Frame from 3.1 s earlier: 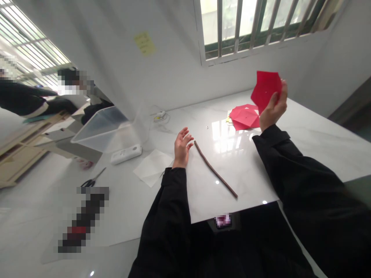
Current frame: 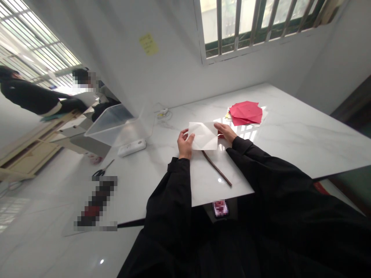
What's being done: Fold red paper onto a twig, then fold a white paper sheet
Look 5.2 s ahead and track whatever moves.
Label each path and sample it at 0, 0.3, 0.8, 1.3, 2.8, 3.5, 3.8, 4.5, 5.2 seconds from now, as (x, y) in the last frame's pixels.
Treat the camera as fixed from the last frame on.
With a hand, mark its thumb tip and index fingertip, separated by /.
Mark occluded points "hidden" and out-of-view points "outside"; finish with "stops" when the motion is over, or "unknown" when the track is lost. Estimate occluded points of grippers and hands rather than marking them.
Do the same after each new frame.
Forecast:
white paper sheet: (203, 136) (206, 130) (207, 130) (206, 132) (213, 131) (212, 129) (211, 127) (207, 129) (206, 129)
left hand: (195, 133)/(190, 130) (182, 128)/(190, 127) (195, 130)/(196, 128) (200, 134)/(197, 132) (207, 139)/(202, 129) (211, 140)/(207, 139) (209, 138)/(205, 137) (209, 137)/(201, 129) (205, 135)/(203, 134)

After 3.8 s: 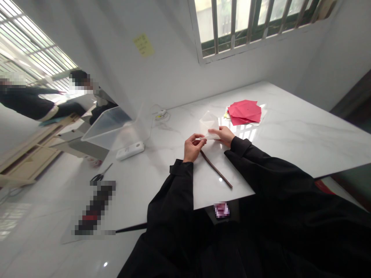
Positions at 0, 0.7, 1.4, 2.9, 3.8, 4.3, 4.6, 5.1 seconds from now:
white paper sheet: (209, 127) (206, 130) (204, 130) (205, 139) stops
left hand: (208, 139)/(204, 138) (208, 138)/(199, 130) (204, 136)/(202, 135) (197, 135)/(195, 135) (203, 136)/(199, 133) (203, 137)/(199, 133) (203, 137)/(199, 133) (206, 139)/(202, 133)
right hand: (208, 131)/(210, 132) (204, 135)/(206, 136) (203, 136)/(206, 138) (205, 140)/(205, 141) (203, 141)/(204, 141) (203, 142)/(204, 141) (202, 141)/(203, 140) (202, 136)/(205, 136)

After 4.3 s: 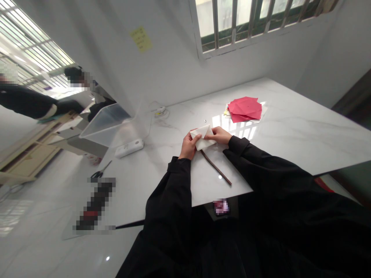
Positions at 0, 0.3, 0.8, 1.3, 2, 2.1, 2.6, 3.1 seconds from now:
white paper sheet: (202, 137) (202, 137) (204, 135) (205, 134) (189, 132) stops
left hand: (202, 134)/(198, 130) (202, 135)/(198, 130) (205, 137)/(201, 130) (202, 134)/(198, 130) (188, 132)/(182, 132) stops
right hand: (202, 139)/(203, 139) (201, 138)/(202, 137) (202, 134)/(204, 134) (203, 134)/(205, 134) (214, 130)/(213, 127) (215, 128)/(214, 126) (207, 122)/(207, 121) (207, 122)/(208, 122)

